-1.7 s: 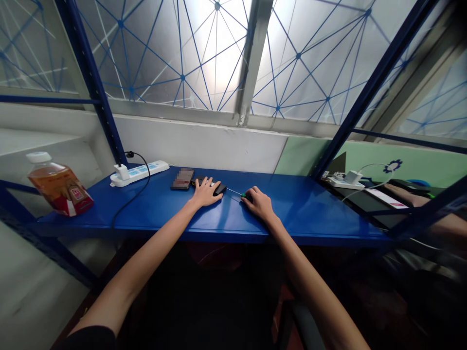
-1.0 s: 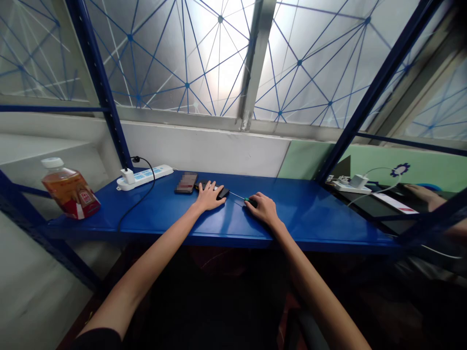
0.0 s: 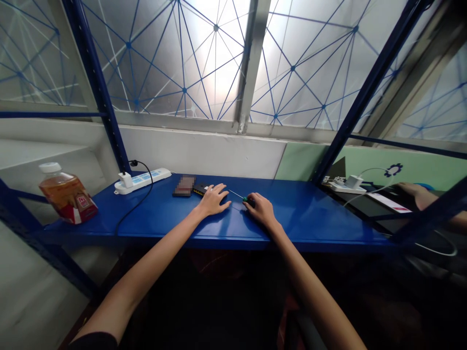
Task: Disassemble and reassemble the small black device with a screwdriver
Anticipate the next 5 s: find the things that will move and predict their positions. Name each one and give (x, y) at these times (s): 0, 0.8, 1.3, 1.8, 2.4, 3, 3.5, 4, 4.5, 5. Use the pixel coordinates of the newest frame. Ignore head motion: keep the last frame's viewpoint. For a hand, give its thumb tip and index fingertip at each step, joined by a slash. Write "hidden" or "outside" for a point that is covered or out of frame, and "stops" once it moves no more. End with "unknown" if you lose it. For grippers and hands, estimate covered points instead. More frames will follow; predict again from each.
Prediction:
green and black screwdriver: (245, 198) (245, 198) (248, 196) (240, 207) stops
left hand: (230, 201)/(229, 194) (230, 203)/(231, 190) (232, 205)/(230, 189) (224, 204)/(220, 188) (225, 203)/(220, 188) unknown
right hand: (246, 202)/(247, 201) (246, 201)/(248, 201) (247, 200)/(249, 200) (239, 208)/(238, 208) (238, 209)/(237, 210) (237, 210)/(244, 208) (238, 209)/(243, 209) (238, 212)/(243, 209) (238, 210)/(244, 212) (240, 209)/(244, 206)

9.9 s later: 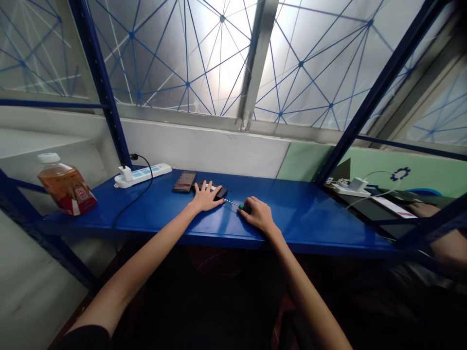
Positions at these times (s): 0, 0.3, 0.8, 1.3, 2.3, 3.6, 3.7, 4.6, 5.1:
green and black screwdriver: (241, 205) (241, 206) (241, 205) (241, 206) (244, 201) (255, 199) stops
right hand: (239, 209)/(245, 208) (240, 209)/(245, 206) (240, 208)/(245, 208) (239, 209)/(245, 206) (243, 203)/(248, 203) (252, 198)/(257, 203) stops

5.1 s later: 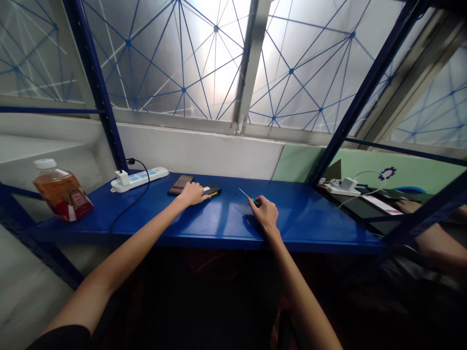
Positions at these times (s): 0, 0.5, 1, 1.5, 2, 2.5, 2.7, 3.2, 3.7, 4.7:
green and black screwdriver: (254, 200) (253, 201) (242, 207) stops
left hand: (210, 196)/(200, 194) (219, 202)/(206, 197) (217, 202)/(216, 190) (218, 203)/(214, 191) stops
right hand: (250, 199)/(254, 204) (249, 199)/(253, 204) (240, 206)/(242, 211) (238, 207)/(240, 210) stops

